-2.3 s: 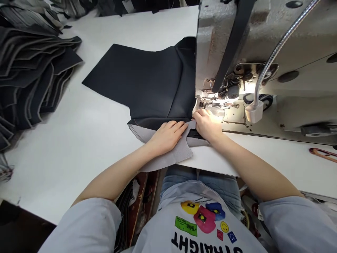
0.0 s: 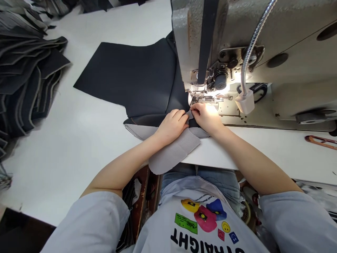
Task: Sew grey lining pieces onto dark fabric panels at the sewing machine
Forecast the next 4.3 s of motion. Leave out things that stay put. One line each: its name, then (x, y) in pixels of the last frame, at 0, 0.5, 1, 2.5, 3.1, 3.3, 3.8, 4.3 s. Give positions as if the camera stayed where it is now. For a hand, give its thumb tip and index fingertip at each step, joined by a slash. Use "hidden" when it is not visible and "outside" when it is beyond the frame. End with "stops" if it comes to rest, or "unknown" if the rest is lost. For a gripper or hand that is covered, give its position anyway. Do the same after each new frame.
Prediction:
rounded grey lining piece: (174, 148) (176, 146) (177, 142) (184, 141) (185, 140) (186, 140) (184, 141) (186, 138)
left hand: (186, 123)/(186, 119) (185, 117)/(187, 111) (184, 115)/(192, 110) (193, 110)/(194, 112) (193, 109)/(195, 112) (193, 109)/(194, 113) (191, 110)/(193, 111) (193, 108)/(194, 108)
right hand: (194, 111)/(190, 111) (192, 107)/(188, 107) (201, 133)/(192, 125) (210, 126)/(198, 126) (211, 124)/(200, 124) (211, 124)/(198, 124) (209, 127)/(201, 127) (210, 124)/(198, 123)

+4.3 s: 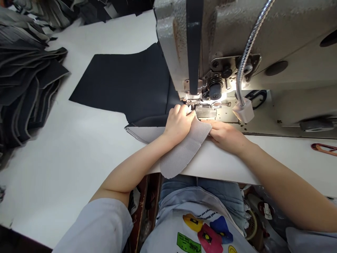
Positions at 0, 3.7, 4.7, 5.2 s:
rounded grey lining piece: (183, 148) (173, 139) (169, 118) (169, 113)
left hand: (190, 116)/(192, 115) (194, 134)/(200, 119) (182, 126)/(193, 123) (191, 125)/(196, 126)

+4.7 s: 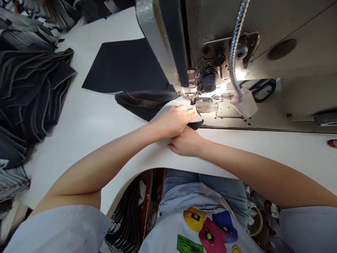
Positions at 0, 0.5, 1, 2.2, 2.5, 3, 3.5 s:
large dark fabric panel with grey backing: (136, 76) (136, 73) (137, 57) (138, 52) (137, 52) (141, 48) (137, 44)
rounded grey lining piece: (167, 114) (167, 108) (158, 99) (161, 99) (161, 99) (159, 92) (160, 89)
left hand: (181, 121)/(193, 118) (191, 120)/(196, 121) (183, 108)/(189, 115) (187, 109)/(189, 111) (189, 110)/(189, 112) (188, 103)/(187, 107) (191, 105)/(187, 106)
right hand: (168, 145)/(171, 140) (154, 143)/(155, 125) unknown

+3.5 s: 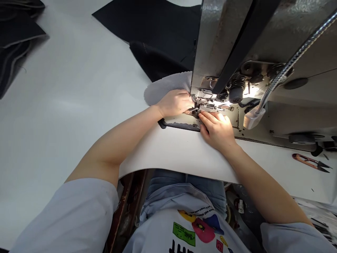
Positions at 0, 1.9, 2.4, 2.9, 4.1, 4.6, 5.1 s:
large dark fabric panel with grey backing: (155, 34) (124, 153) (124, 161) (15, 53) hidden hidden (157, 98)
rounded grey lining piece: (166, 86) (203, 175) (184, 145) outside hidden hidden hidden
left hand: (196, 109)/(190, 109) (112, 94)/(109, 85) unknown
right hand: (202, 124)/(198, 115) (185, 142)/(177, 144) (191, 138)/(182, 136) (191, 143)/(183, 143) (205, 171)/(200, 173) outside outside

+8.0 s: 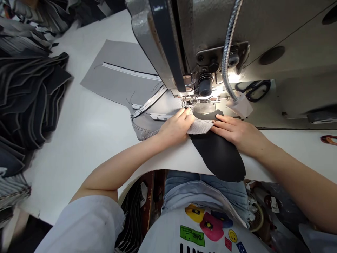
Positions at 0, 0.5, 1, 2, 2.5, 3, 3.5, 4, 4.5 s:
large dark fabric panel with grey backing: (137, 87) (135, 86) (136, 86) (138, 85) (141, 75) (143, 74) (142, 76) (146, 73) (147, 73)
rounded lining piece, black on one side and grey on the other: (218, 149) (221, 147) (218, 150) (184, 156) (173, 147) (182, 147) (180, 146) (172, 127) (163, 125)
left hand: (181, 127)/(191, 119) (185, 125)/(192, 120) (182, 127)/(190, 122) (186, 120)/(190, 122) (187, 114)/(194, 113) (181, 127)/(187, 112) (183, 123)/(188, 113) (180, 118)/(184, 112) (181, 117)/(184, 121)
right hand: (223, 130)/(207, 129) (224, 128)/(210, 126) (224, 131)/(211, 128) (187, 154)/(178, 148) (174, 146)/(165, 141) (200, 135)/(195, 135) (198, 130)/(197, 134) (187, 137)/(182, 134) (169, 148)/(173, 140)

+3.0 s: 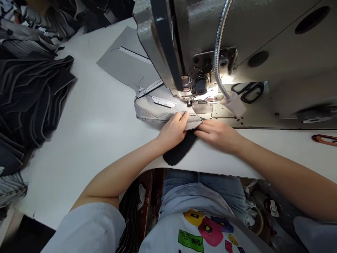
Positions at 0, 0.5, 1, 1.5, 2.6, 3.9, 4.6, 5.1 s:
large dark fabric panel with grey backing: (145, 76) (144, 78) (147, 75) (148, 75) (149, 70) (146, 64) stops
rounded lining piece, black on one side and grey on the other: (181, 146) (178, 145) (171, 127) (162, 124) (155, 112) stops
left hand: (180, 127)/(186, 113) (182, 122)/(187, 114) (179, 118)/(183, 112) (180, 118)/(183, 122) (184, 112)/(186, 115) (183, 108)/(186, 109) (183, 107)/(185, 109) (185, 113)/(186, 113)
right hand: (197, 134)/(193, 134) (196, 129)/(195, 134) (185, 136)/(181, 134) (168, 147)/(172, 139) (157, 143)/(162, 129) (192, 111)/(193, 112) stops

